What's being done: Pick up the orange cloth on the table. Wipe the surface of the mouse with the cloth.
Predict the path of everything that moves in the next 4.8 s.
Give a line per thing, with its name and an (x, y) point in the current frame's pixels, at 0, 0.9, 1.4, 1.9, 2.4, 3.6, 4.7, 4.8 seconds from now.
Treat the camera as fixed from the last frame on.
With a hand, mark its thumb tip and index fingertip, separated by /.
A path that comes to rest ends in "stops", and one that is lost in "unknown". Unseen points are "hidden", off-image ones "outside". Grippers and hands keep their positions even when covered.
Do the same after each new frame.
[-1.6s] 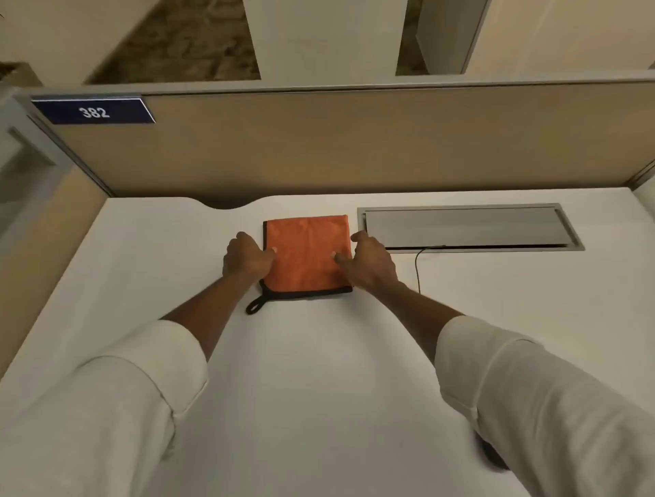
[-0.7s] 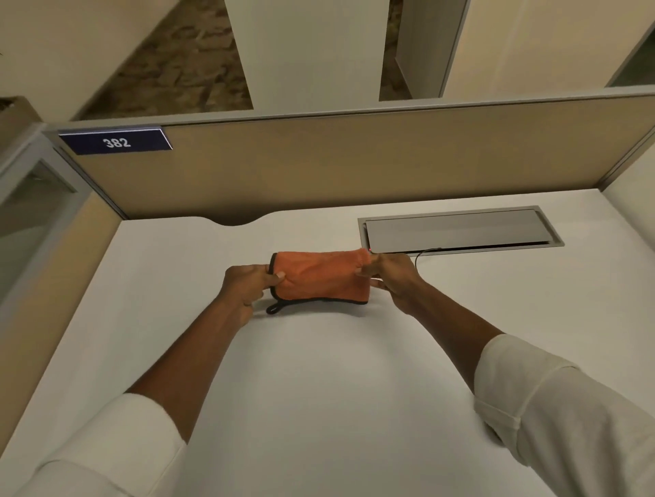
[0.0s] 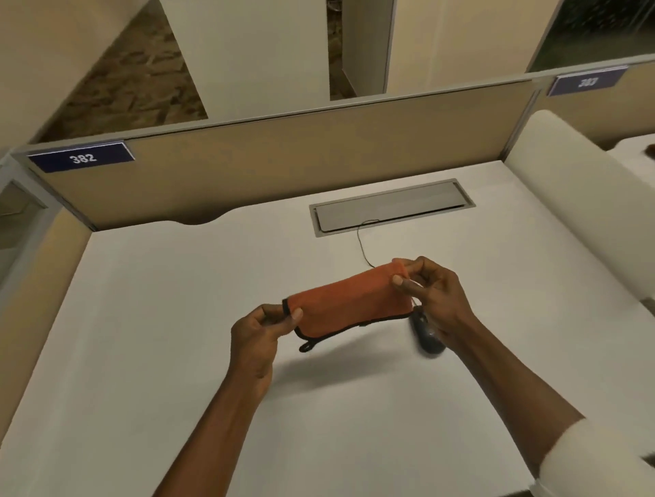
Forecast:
orange cloth with black trim: (350, 303) (493, 338) (489, 352) (468, 343) (465, 347) (460, 349) (465, 355) (466, 362)
left hand: (302, 316)/(292, 316) (484, 388)/(467, 381) (510, 398)/(482, 391) (442, 348)/(408, 307) (443, 347)/(424, 310) stops
right hand: (391, 281)/(402, 282) (495, 306)/(506, 276) (474, 333)/(478, 288) (452, 315)/(452, 283) (441, 315)/(437, 302) (443, 322)/(431, 308) (447, 329)/(436, 322) (451, 339)/(440, 329)

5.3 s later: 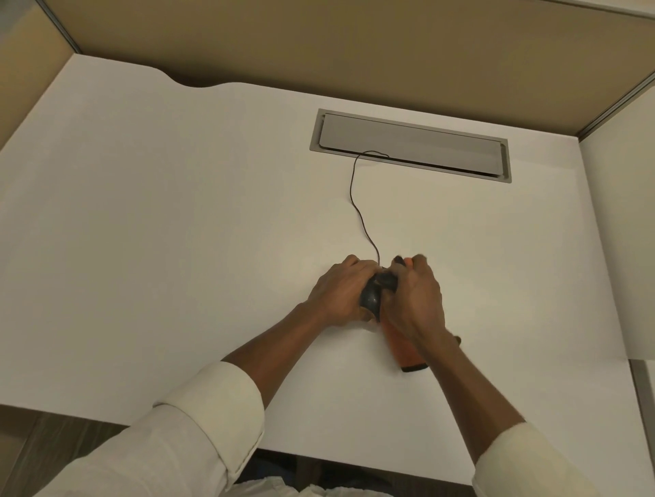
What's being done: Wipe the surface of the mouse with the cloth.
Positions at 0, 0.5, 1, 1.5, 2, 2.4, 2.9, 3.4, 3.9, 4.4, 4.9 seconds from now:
orange cloth with black trim: (400, 322) (403, 310) (393, 347) (400, 331) (407, 312) (398, 346) (398, 360) (397, 354) (409, 317) (386, 377) (397, 346)
right hand: (393, 289)/(388, 278) (399, 277)/(392, 269) (388, 317)/(382, 301) (395, 300)/(388, 286) (398, 276)/(395, 267) (392, 313)/(386, 297) (390, 327)/(386, 315) (393, 322)/(388, 306) (398, 276)/(395, 270) (389, 329)/(393, 320) (399, 305)/(398, 298)

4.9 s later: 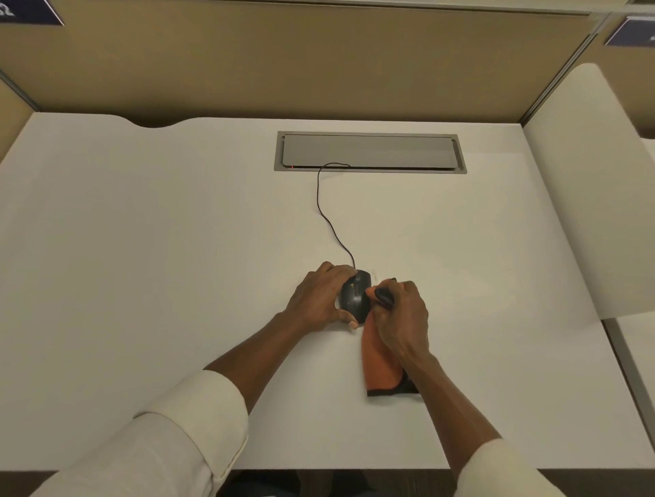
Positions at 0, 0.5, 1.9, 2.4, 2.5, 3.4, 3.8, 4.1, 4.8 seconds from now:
orange cloth with black trim: (382, 343) (388, 314) (378, 336) (388, 344) (386, 361) (373, 356) (354, 350) (336, 339) (342, 354)
left hand: (360, 325)/(355, 273) (362, 325)/(354, 275) (361, 322)/(355, 275) (358, 321)/(355, 275) (354, 318)/(354, 273) (344, 298)/(345, 300) (362, 344)/(349, 315) (344, 332)/(321, 305) (342, 312)/(330, 264)
right hand: (378, 303)/(375, 297) (372, 278)/(369, 271) (375, 303)/(370, 289) (371, 316)/(369, 299) (369, 330)/(367, 313) (394, 321)/(398, 302) (359, 323)/(363, 311) (367, 337)/(365, 308) (353, 318)/(364, 304)

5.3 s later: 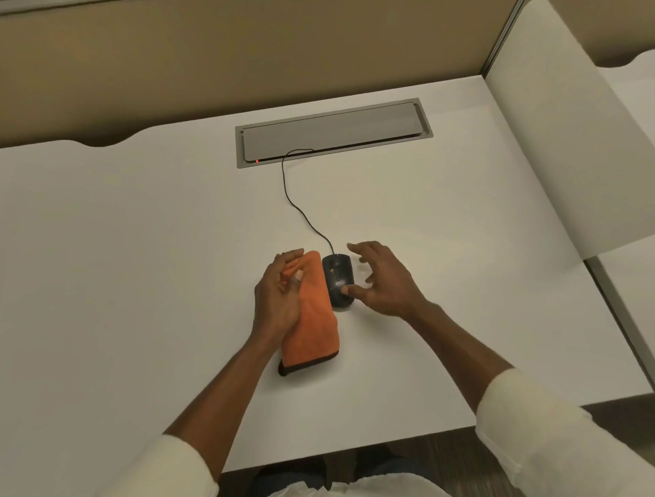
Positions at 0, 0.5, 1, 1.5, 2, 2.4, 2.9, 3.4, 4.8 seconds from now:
orange cloth with black trim: (310, 314) (317, 300) (317, 307) (313, 303) (318, 331) (312, 306) (313, 320) (304, 314) (312, 289)
left hand: (297, 270)/(301, 251) (316, 258)/(317, 243) (329, 264)/(319, 255) (327, 262)/(320, 254) (326, 285)/(317, 277) (322, 262)/(316, 256) (321, 277)/(314, 269) (325, 272)/(314, 260) (324, 247)/(319, 245)
right hand: (345, 289)/(351, 246) (344, 294)/(345, 254) (344, 295)/(345, 257) (343, 296)/(345, 262) (344, 297)/(345, 260) (344, 297)/(345, 261) stops

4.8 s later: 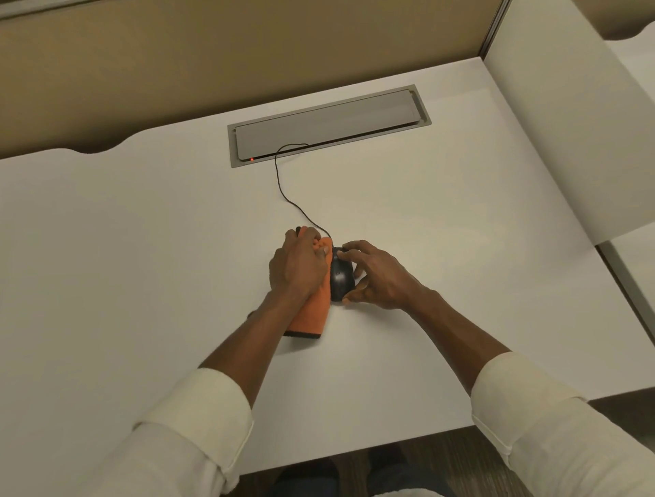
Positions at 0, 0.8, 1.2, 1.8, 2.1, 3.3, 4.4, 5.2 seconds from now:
orange cloth with black trim: (311, 288) (326, 332) (342, 364) (341, 367) (337, 368) (334, 366) (308, 282) (313, 294)
left hand: (322, 244)/(316, 242) (327, 290)/(322, 277) (330, 314)/(320, 303) (337, 315)/(324, 305) (334, 315)/(319, 305) (329, 313)/(319, 305) (322, 236)/(312, 232) (323, 248)/(319, 240)
right hand: (347, 299)/(341, 254) (346, 299)/(341, 255) (346, 301)/(340, 255) (338, 284)/(340, 258) (334, 288)/(341, 258) stops

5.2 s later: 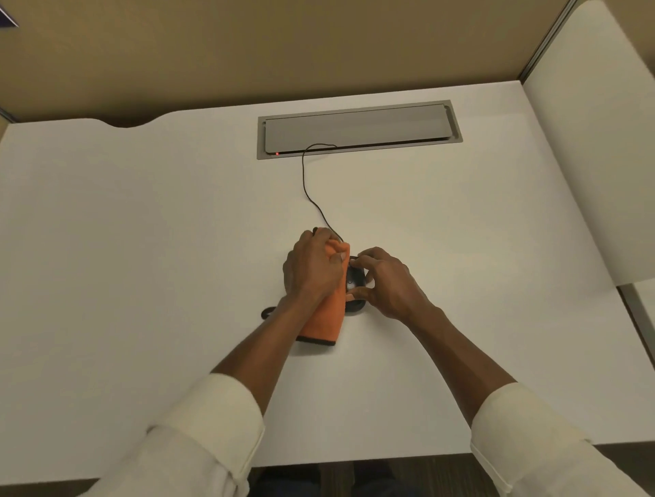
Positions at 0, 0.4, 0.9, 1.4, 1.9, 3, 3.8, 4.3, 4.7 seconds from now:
orange cloth with black trim: (324, 296) (315, 285) (319, 292) (316, 283) (319, 322) (400, 301) (382, 302) (377, 275) (375, 288)
left hand: (340, 252)/(337, 243) (345, 250)/(343, 238) (346, 255)/(345, 245) (347, 251)/(345, 241) (330, 278)/(328, 268) (347, 269)/(326, 264) (362, 296)/(342, 261) stops
right hand: (345, 296)/(350, 265) (347, 295)/(352, 263) (346, 294)/(353, 266) (347, 294)/(359, 270) (346, 296)/(359, 270) (397, 290)/(402, 281) (377, 298)/(359, 269) (373, 263)/(359, 247) (380, 279)/(378, 237)

